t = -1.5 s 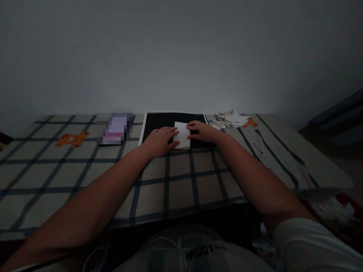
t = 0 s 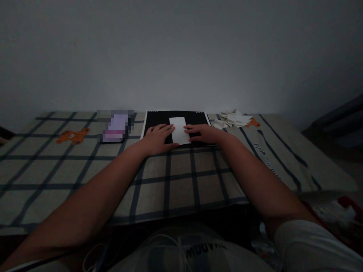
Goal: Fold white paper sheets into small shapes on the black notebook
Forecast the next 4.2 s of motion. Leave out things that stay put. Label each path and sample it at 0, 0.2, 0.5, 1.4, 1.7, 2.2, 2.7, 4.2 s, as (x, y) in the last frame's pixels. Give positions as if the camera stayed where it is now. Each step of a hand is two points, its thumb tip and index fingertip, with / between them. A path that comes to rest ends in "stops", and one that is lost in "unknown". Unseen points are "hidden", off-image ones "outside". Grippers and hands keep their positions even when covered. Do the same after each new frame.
left hand: (178, 144)/(175, 127) (178, 144)/(174, 127) (178, 143)/(175, 126) (176, 139)/(180, 133) (176, 140)/(179, 131) (174, 140)/(175, 129) stops
right hand: (190, 141)/(182, 132) (190, 145)/(182, 132) (186, 137)/(183, 134) stops

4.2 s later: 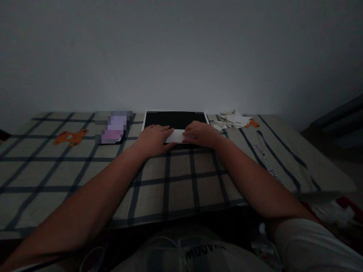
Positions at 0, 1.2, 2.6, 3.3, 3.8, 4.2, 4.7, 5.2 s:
white folded paper sheet: (177, 136) (177, 138) (171, 136) stops
left hand: (175, 144)/(174, 130) (170, 133)/(166, 135) (173, 136)/(174, 128) (174, 140)/(174, 128) (176, 141)/(176, 128) stops

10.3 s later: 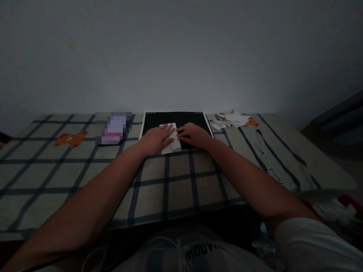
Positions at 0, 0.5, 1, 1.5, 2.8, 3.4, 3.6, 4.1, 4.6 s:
left hand: (173, 139)/(174, 129) (173, 139)/(175, 129) (173, 139)/(175, 128) (173, 137)/(173, 129) (171, 134)/(171, 131) (170, 135)/(171, 127) (171, 139)/(171, 128) (169, 128)/(170, 128) (170, 136)/(171, 129)

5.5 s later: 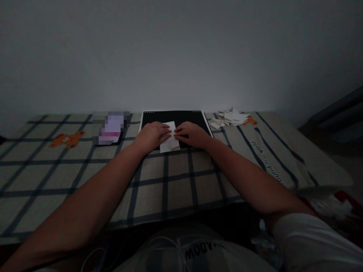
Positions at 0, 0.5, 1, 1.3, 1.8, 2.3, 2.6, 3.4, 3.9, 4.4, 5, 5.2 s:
white folded paper sheet: (168, 137) (169, 133) (169, 134) (169, 133) (169, 134) (169, 134) (169, 133) (170, 134) (170, 136) (171, 137) (170, 133) (169, 129)
left hand: (170, 136)/(171, 134) (172, 138)/(174, 134) (173, 140)/(174, 135) (172, 138)/(174, 135) (174, 147)/(174, 135) (171, 134)/(173, 133) (171, 139)/(173, 132) (173, 141)/(173, 135) (173, 142)/(170, 124) (169, 134)/(167, 127) (163, 129)/(162, 130) (161, 123)/(163, 119)
right hand: (176, 138)/(173, 137) (178, 139)/(172, 135) (177, 139)/(173, 135) (177, 140)/(173, 136) (177, 140)/(173, 136) (177, 140)/(173, 135) (177, 140)/(173, 136) (178, 140)/(173, 136) (178, 141)/(174, 137) (178, 139)/(175, 136) (178, 145)/(175, 142) (182, 136)/(175, 134)

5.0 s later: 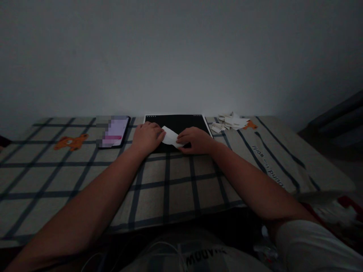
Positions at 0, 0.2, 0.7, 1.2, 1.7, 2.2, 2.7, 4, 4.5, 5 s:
white folded paper sheet: (172, 137) (171, 133) (180, 123) (180, 130) (182, 136) (182, 136) (182, 137) (178, 139) stops
left hand: (165, 132)/(164, 133) (163, 127)/(165, 123) (173, 139)/(177, 129) (174, 142)/(176, 136) (176, 144)/(176, 141) (176, 146)/(176, 142) (177, 148)/(178, 137) (176, 147)/(177, 138) (174, 147)/(174, 139) (172, 145)/(174, 138)
right hand: (180, 148)/(176, 145) (184, 139)/(177, 137) (188, 127)/(189, 129) (186, 135)/(189, 134) (186, 134)/(191, 134) (185, 137)/(186, 131) (185, 136)/(184, 132) (177, 141)/(172, 130) (178, 138)/(173, 133) (176, 141)/(174, 133)

